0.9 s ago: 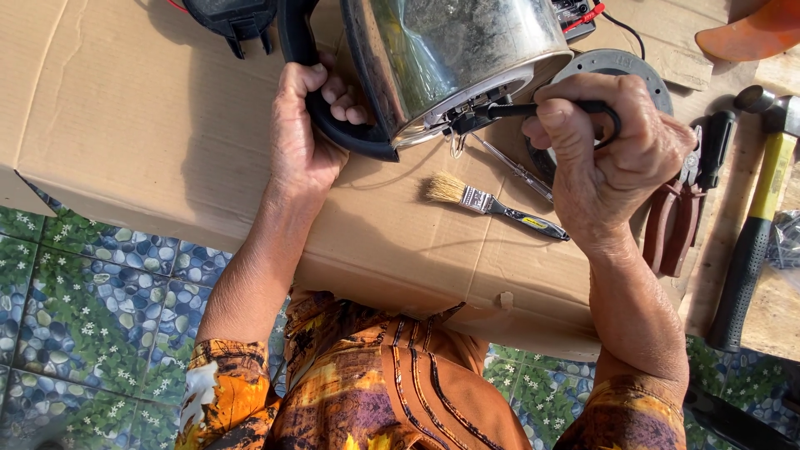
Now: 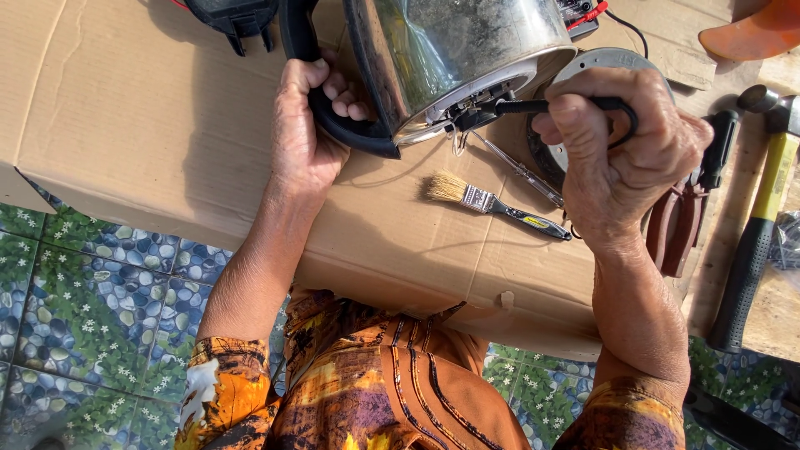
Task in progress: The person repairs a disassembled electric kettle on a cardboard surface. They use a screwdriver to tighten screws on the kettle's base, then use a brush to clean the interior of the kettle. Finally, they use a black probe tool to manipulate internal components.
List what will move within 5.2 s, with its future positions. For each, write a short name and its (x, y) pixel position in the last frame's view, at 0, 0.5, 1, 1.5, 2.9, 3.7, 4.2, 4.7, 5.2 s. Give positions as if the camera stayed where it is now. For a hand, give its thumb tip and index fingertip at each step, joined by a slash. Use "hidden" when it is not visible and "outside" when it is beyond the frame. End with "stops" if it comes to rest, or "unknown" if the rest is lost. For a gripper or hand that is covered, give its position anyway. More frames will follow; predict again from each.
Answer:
stainless steel electric kettle: (440, 45) (440, 44) (446, 36) (453, 27) (452, 19) (451, 15) (453, 7) outside outside
black probe with cable: (538, 106) (536, 99) (554, 89) (590, 78) (566, 91) (548, 88) (549, 87) (558, 87) (613, 80)
left hand: (324, 68)/(328, 64) (325, 65)/(327, 63) (332, 45)/(327, 59) (333, 22)/(329, 41) (324, 19)/(327, 48) (331, 24)/(333, 50) stops
right hand: (565, 84)/(565, 92) (563, 78)/(566, 86) (583, 66)/(580, 77) (647, 47)/(628, 63) (606, 62)/(592, 75) (573, 66)/(566, 77) (569, 67)/(566, 78) (585, 68)/(578, 79) (650, 50)/(632, 69)

